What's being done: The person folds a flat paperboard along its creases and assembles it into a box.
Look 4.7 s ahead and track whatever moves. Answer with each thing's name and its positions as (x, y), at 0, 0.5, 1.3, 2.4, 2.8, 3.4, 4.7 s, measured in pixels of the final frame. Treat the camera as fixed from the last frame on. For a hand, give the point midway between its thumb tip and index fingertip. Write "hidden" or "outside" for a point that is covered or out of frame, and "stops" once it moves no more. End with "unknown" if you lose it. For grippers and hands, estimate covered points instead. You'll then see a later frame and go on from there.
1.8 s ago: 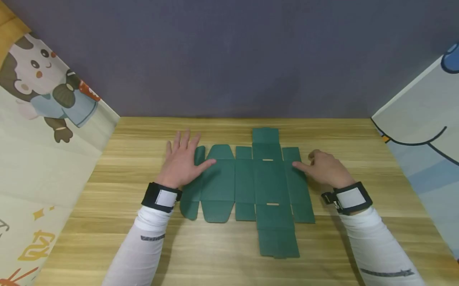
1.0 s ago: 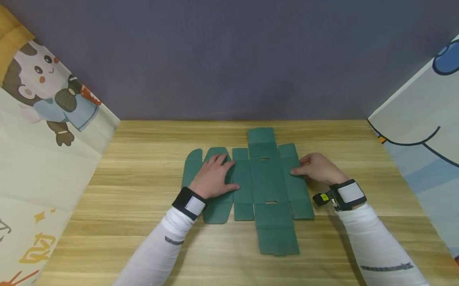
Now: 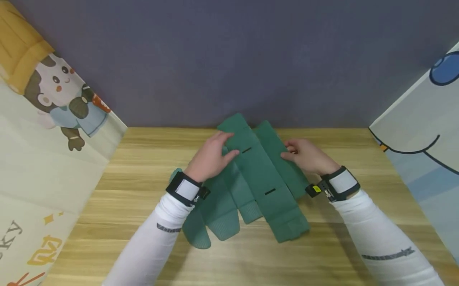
green paperboard box: (240, 180) (239, 189) (241, 191) (243, 184) (243, 178) (245, 176) (250, 183)
left hand: (238, 143) (248, 127) (256, 142) (236, 138) (219, 153) (229, 159) (238, 167)
right hand: (284, 150) (275, 149) (275, 149) (279, 147) (283, 144) (285, 142) (258, 160)

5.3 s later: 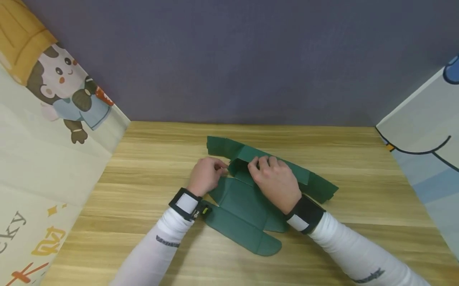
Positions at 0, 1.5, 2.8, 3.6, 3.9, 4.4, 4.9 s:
left hand: (227, 168) (232, 164) (247, 170) (245, 156) (244, 156) (242, 157) (248, 145)
right hand: (260, 163) (263, 160) (262, 161) (260, 162) (260, 162) (259, 162) (262, 149)

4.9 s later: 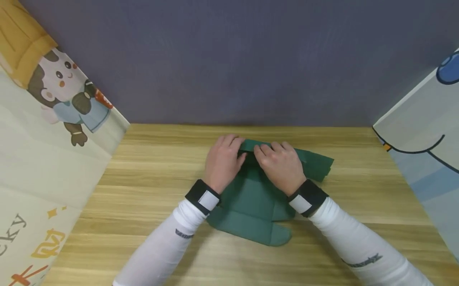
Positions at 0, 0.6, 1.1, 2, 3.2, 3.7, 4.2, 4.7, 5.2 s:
green paperboard box: (254, 176) (255, 172) (260, 154) (270, 154) (269, 153) (270, 159) (268, 159) (275, 156) (269, 158)
left hand: (246, 146) (241, 144) (227, 140) (241, 147) (235, 146) stops
right hand: (260, 149) (262, 143) (282, 150) (287, 125) (279, 127) (257, 109) (259, 123) (252, 131) (259, 124)

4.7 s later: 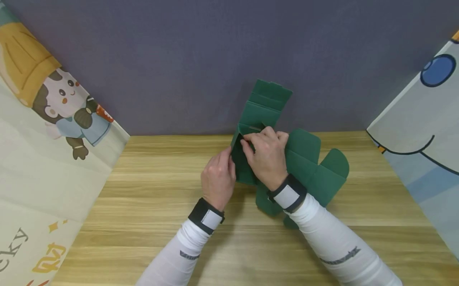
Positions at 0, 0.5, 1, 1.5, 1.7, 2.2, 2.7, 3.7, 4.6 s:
green paperboard box: (268, 160) (262, 163) (263, 159) (262, 157) (261, 155) (260, 159) (259, 165) (262, 169) (263, 169)
left hand: (232, 153) (229, 152) (227, 152) (225, 151) (223, 149) (221, 146) (221, 148) (232, 152) (234, 155)
right hand: (244, 137) (250, 131) (283, 93) (273, 108) (268, 114) (260, 131) (260, 151) (259, 139) (264, 136)

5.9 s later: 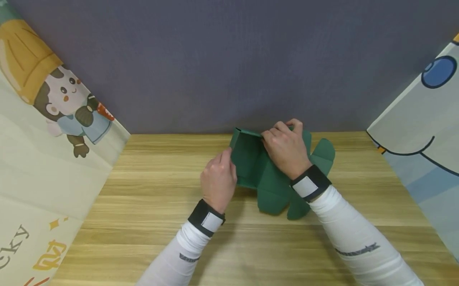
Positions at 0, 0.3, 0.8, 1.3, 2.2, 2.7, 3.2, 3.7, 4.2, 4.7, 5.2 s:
green paperboard box: (265, 167) (266, 167) (265, 167) (266, 164) (247, 142) (248, 148) (250, 154) (248, 161) (246, 165) stops
left hand: (231, 155) (236, 155) (245, 140) (240, 141) (218, 147) (224, 161) (229, 167) (227, 173) (225, 177) stops
right hand: (267, 135) (267, 135) (263, 138) (258, 136) (269, 160) (271, 164) (278, 169) (273, 175) (272, 180) stops

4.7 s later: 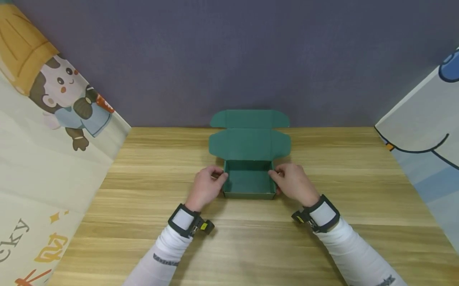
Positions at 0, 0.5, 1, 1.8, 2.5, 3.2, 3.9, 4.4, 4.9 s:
green paperboard box: (249, 164) (249, 164) (250, 164) (249, 164) (250, 164) (250, 163) (249, 160) (251, 157) (252, 154)
left hand: (228, 175) (227, 175) (227, 174) (227, 175) (219, 161) (219, 138) (219, 136) (222, 135) (225, 135)
right hand: (275, 179) (275, 178) (273, 175) (285, 136) (283, 141) (283, 138) (284, 136) stops

